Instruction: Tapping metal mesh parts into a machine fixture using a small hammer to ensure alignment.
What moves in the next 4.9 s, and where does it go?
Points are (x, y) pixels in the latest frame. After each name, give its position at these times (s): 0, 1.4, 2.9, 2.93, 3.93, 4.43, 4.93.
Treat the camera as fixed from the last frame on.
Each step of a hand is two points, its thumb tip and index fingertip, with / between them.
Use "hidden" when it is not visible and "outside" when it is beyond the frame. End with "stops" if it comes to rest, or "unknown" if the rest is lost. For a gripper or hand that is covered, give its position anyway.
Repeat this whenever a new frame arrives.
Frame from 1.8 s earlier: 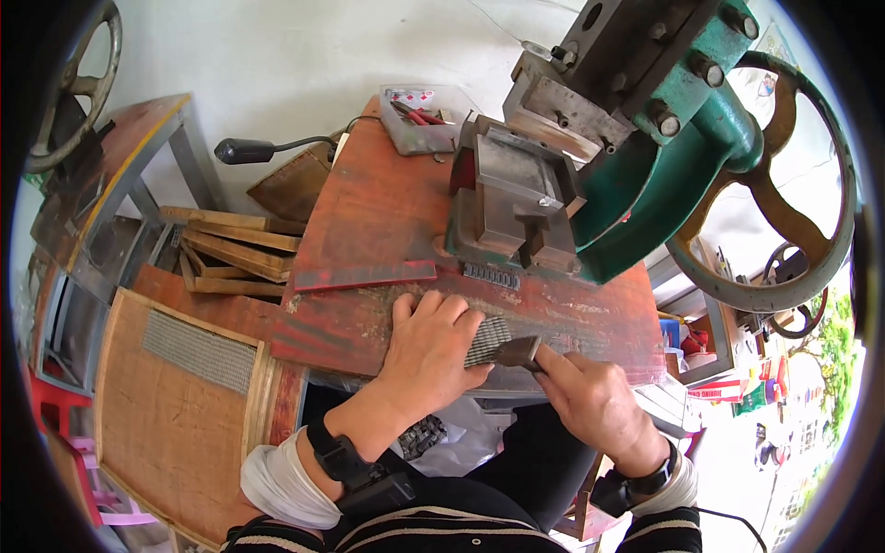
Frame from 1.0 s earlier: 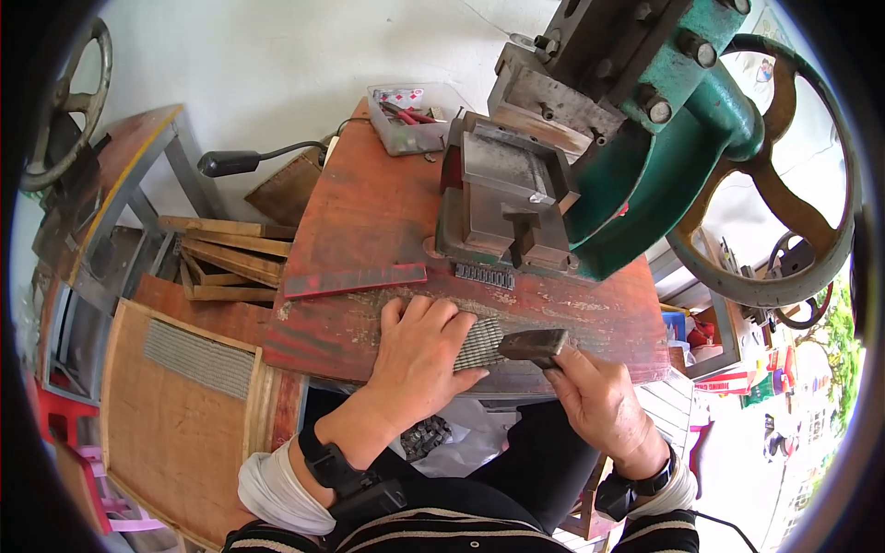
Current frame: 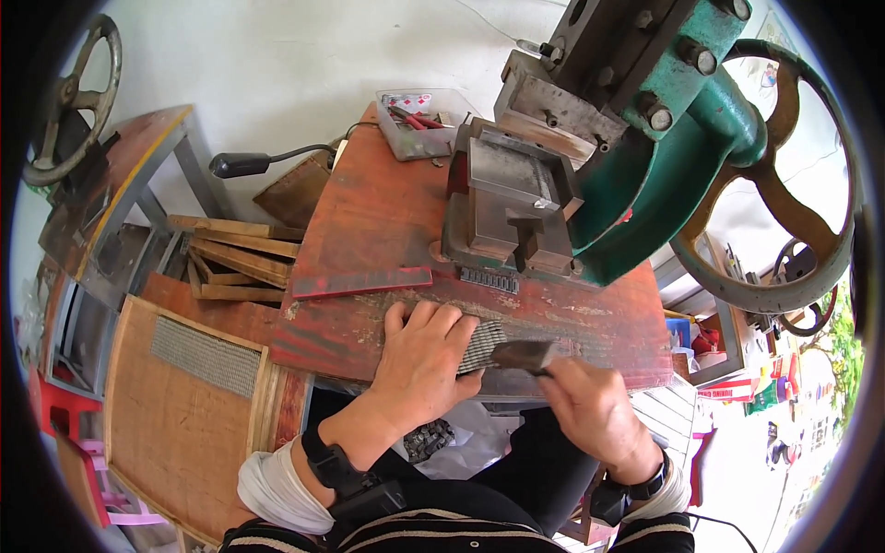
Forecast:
small metal hammer: (524, 357) (511, 332) (510, 326) (510, 324) (557, 316) (560, 308) (560, 308)
right hand: (542, 386)/(539, 351) (527, 365)/(530, 328) (533, 363)/(536, 319) (533, 364)/(535, 321) (568, 348)/(566, 313) (503, 379)/(496, 328) (511, 372)/(495, 329)

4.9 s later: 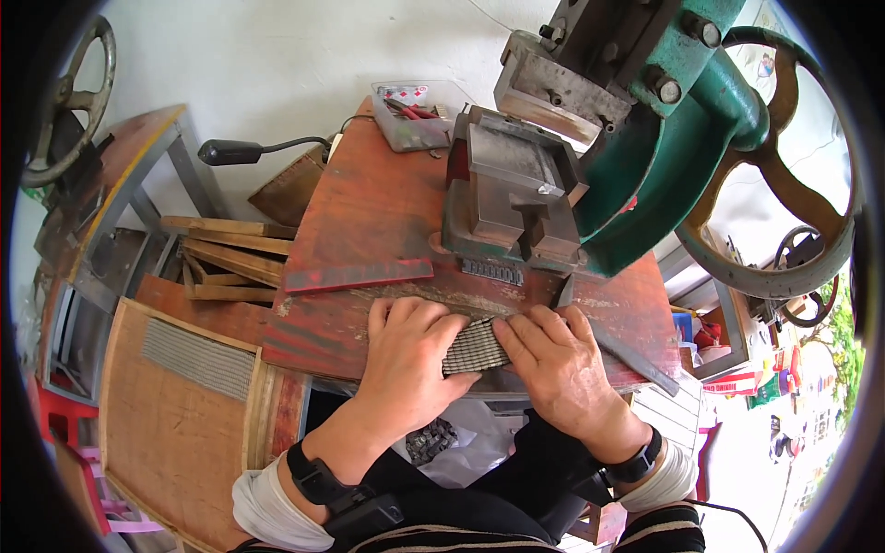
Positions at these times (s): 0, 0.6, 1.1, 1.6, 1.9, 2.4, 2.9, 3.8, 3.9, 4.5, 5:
small metal hammer: (568, 297) (568, 297) (568, 297) (564, 309) (556, 308) (489, 338) (491, 320) (506, 305) (517, 294) (489, 306) (578, 312)
left hand: (467, 376)/(463, 323) (467, 376)/(462, 317) (470, 378)/(461, 324) (469, 378)/(457, 325) (470, 378)/(457, 324) (471, 374)/(459, 325) (467, 378)/(455, 327) (464, 378)/(454, 323) (467, 378)/(455, 323) (464, 379)/(448, 325) (462, 377)/(445, 321)
right hand: (519, 366)/(502, 321) (507, 369)/(486, 325) (505, 368)/(485, 331) (589, 344)/(591, 316) (576, 362)/(578, 313) (524, 359)/(506, 317) (533, 350)/(531, 305) (528, 347)/(526, 298) (529, 342)/(528, 293) (516, 341)/(511, 293) (588, 337)/(588, 305)

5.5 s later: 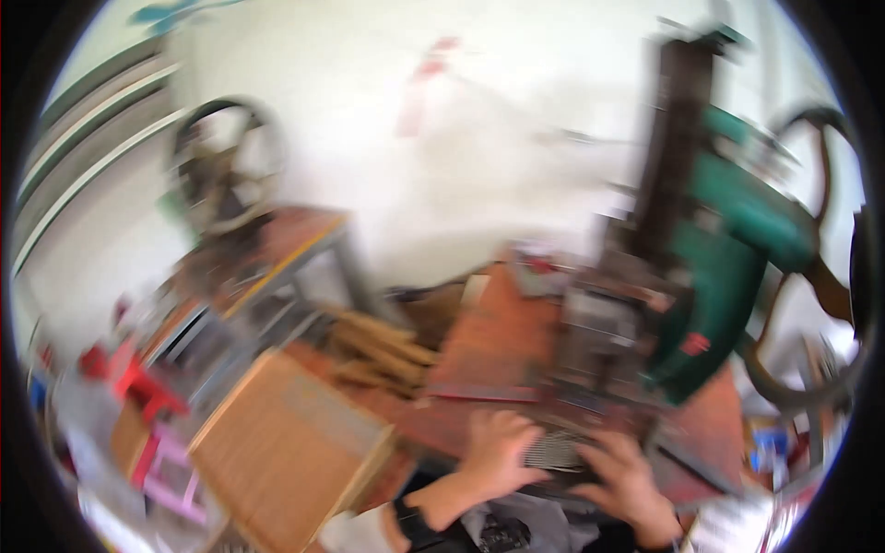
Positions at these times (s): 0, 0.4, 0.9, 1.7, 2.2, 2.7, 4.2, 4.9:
stack of metal mesh strips: (550, 451) (517, 450) (517, 452) (524, 443) (515, 446) (516, 446) (544, 450) (545, 448)
left hand: (543, 475)/(537, 432) (510, 465)/(507, 423) (511, 470)/(507, 423) (507, 456)/(516, 418) (507, 457)/(515, 419) (501, 459)/(511, 420) (517, 467)/(530, 426) (528, 466)/(539, 424)
right hand: (581, 489)/(587, 450) (535, 468)/(533, 424) (529, 475)/(537, 424) (536, 471)/(541, 419) (520, 472)/(525, 426) (523, 470)/(526, 426) (551, 478)/(556, 433) (557, 475)/(561, 431)

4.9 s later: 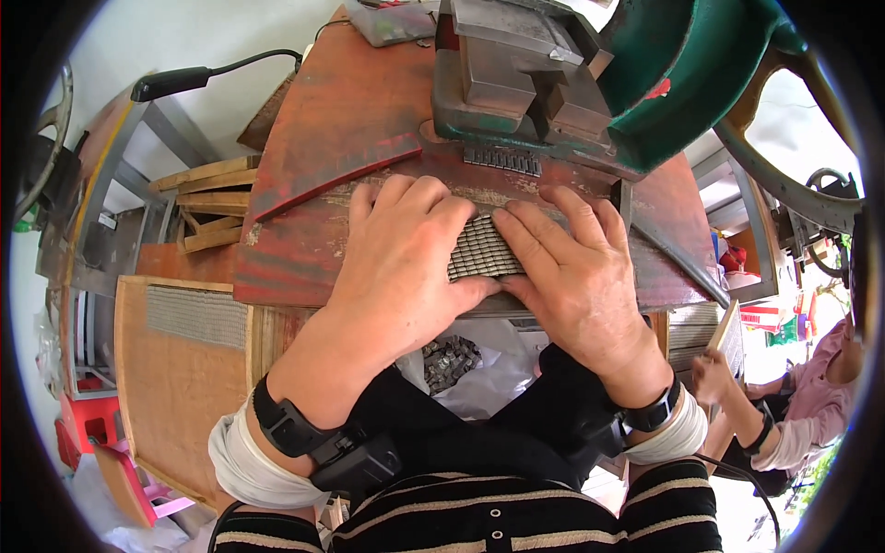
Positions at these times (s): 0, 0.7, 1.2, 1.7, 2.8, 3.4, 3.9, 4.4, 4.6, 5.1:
small metal hammer: (624, 210) (624, 210) (623, 222) (545, 205) (620, 231) (619, 206) stops
left hand: (464, 283)/(463, 212) (476, 285)/(480, 217) (473, 296)/(482, 225) (474, 291)/(468, 225) (474, 297)/(476, 225) (468, 291)/(468, 222) (465, 291)/(460, 222) (460, 293)/(465, 221) (461, 297)/(469, 214) (497, 273)/(481, 211)
right hand: (512, 288)/(504, 218) (519, 289)/(532, 203) (647, 254)/(649, 212) (568, 254)/(561, 203) (626, 263)/(625, 216) (495, 295)/(490, 197) (508, 298)/(500, 222) (502, 301)/(507, 229) (519, 298)/(534, 230) (531, 273)/(559, 228)

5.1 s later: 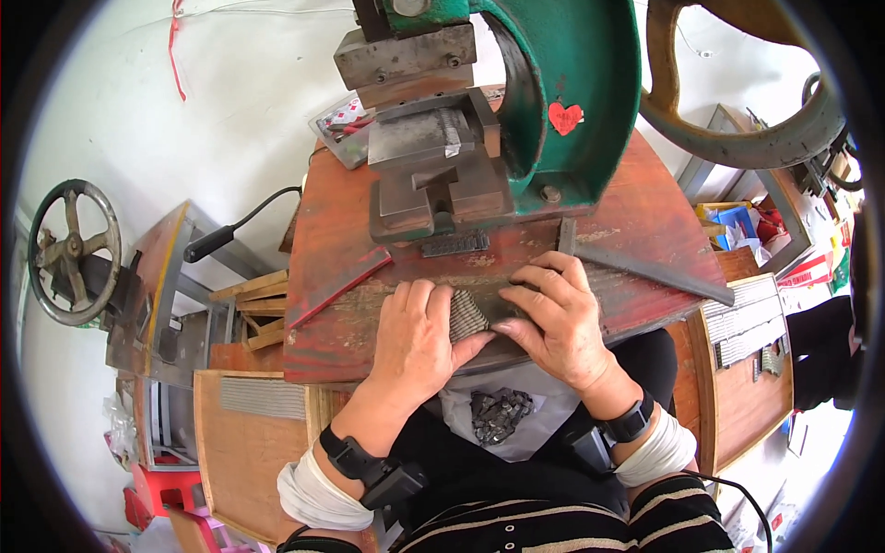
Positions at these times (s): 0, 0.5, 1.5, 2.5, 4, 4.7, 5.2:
stack of metal mesh strips: (466, 317) (366, 333) (446, 362) (459, 357) (485, 343) (499, 351) (454, 309)
left hand: (482, 336)/(452, 291) (303, 302)/(378, 298) (396, 323)/(471, 321) (413, 309)/(491, 321) (442, 296)/(507, 312) (452, 296)/(521, 315) (473, 328)/(430, 279)
right hand: (498, 332)/(507, 291) (509, 327)/(516, 297) (484, 305)/(465, 301) (486, 309)/(477, 293) (503, 319)/(487, 296) (485, 342)/(469, 300) (515, 300)/(507, 287)

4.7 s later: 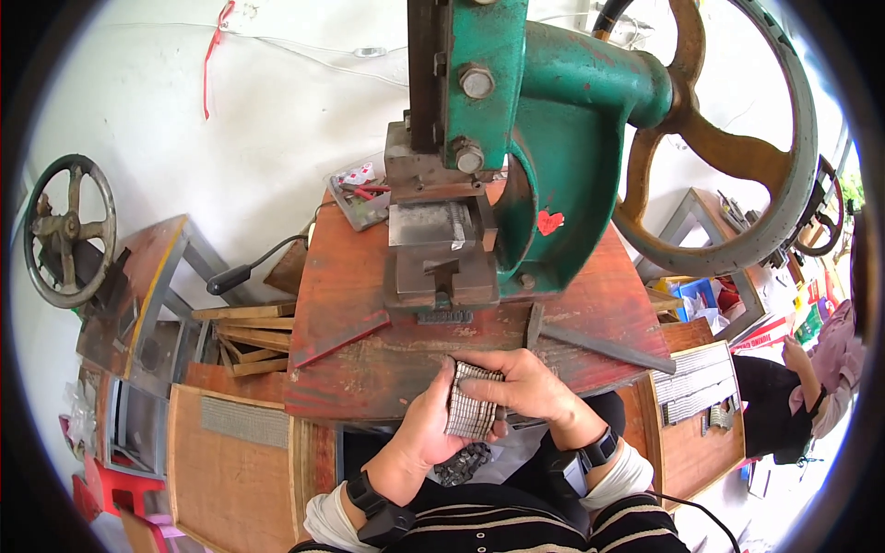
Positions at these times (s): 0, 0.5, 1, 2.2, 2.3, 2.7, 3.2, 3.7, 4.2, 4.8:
stack of metal mesh strips: (473, 401) (437, 364) (431, 372) (432, 364) (439, 363) (454, 369) (411, 448) (271, 430) (215, 413) (219, 412)
left hand: (438, 355)/(492, 374) (451, 381)/(419, 339) (445, 405)/(419, 345) (429, 389)/(420, 354) (434, 389)/(428, 355) (464, 400)/(442, 349) (371, 416)/(433, 437) (285, 441)/(285, 440) (226, 419)/(215, 406) (221, 420)/(212, 412)
right hand: (463, 393)/(451, 358) (488, 361)/(481, 350) (486, 373)/(481, 362) (455, 388)/(443, 324) (460, 388)/(452, 321) (476, 392)/(462, 341) (551, 410)/(551, 393) (580, 390)/(575, 386) (528, 378)/(523, 372) (536, 375)/(533, 369)

